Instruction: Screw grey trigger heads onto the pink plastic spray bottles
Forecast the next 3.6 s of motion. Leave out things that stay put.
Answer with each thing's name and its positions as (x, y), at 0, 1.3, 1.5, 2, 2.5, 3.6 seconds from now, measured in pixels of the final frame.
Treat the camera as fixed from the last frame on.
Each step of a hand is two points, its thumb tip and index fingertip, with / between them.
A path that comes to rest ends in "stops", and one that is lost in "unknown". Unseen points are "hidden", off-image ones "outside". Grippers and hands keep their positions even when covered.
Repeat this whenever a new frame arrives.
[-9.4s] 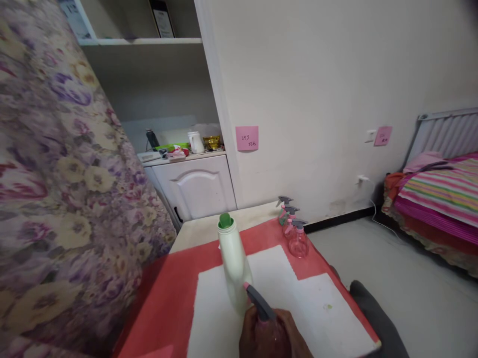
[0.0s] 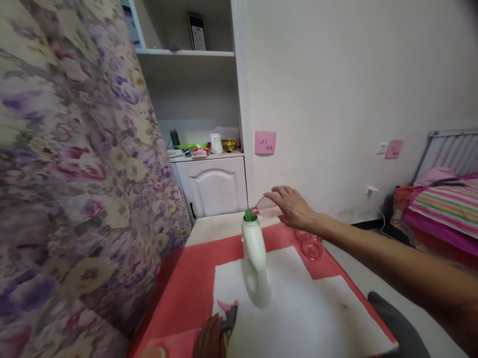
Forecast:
pink plastic spray bottle: (269, 206) (293, 327) (292, 328) (293, 327) (293, 328) (295, 334)
grey trigger head with pink nozzle: (230, 316) (235, 308) (240, 308) (248, 303) (271, 293) (291, 295)
left hand: (217, 336)/(221, 320) (217, 338)/(227, 312) (235, 335)/(235, 312) (260, 320)/(250, 301) (286, 306)/(274, 290) (297, 308)/(293, 297)
right hand: (282, 214)/(266, 198) (296, 343)/(294, 300) (296, 344)/(294, 300) (298, 346)/(294, 301) (293, 345)/(293, 300) (296, 342)/(293, 300)

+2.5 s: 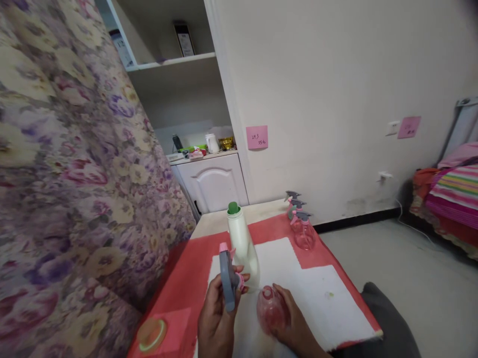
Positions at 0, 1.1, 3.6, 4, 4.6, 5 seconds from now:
grey trigger head with pink nozzle: (228, 277) (264, 282) (262, 274) (261, 273) (263, 277) (263, 277)
left hand: (237, 288)/(233, 275) (268, 293)/(267, 283) unknown
right hand: (269, 326)/(274, 287) (274, 324)/(273, 286) (265, 288)/(264, 294) (266, 292)/(263, 293) stops

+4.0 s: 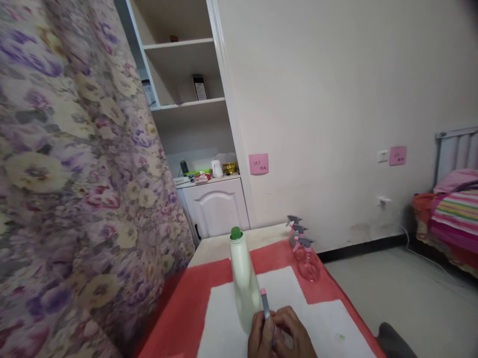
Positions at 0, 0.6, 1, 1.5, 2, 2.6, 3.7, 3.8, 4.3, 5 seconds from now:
pink plastic spray bottle: (279, 344) outside outside outside outside outside stops
grey trigger head with pink nozzle: (266, 306) (268, 311) (269, 311) (268, 308) (269, 308) (270, 308) (268, 316) (269, 316) (268, 310) (271, 308)

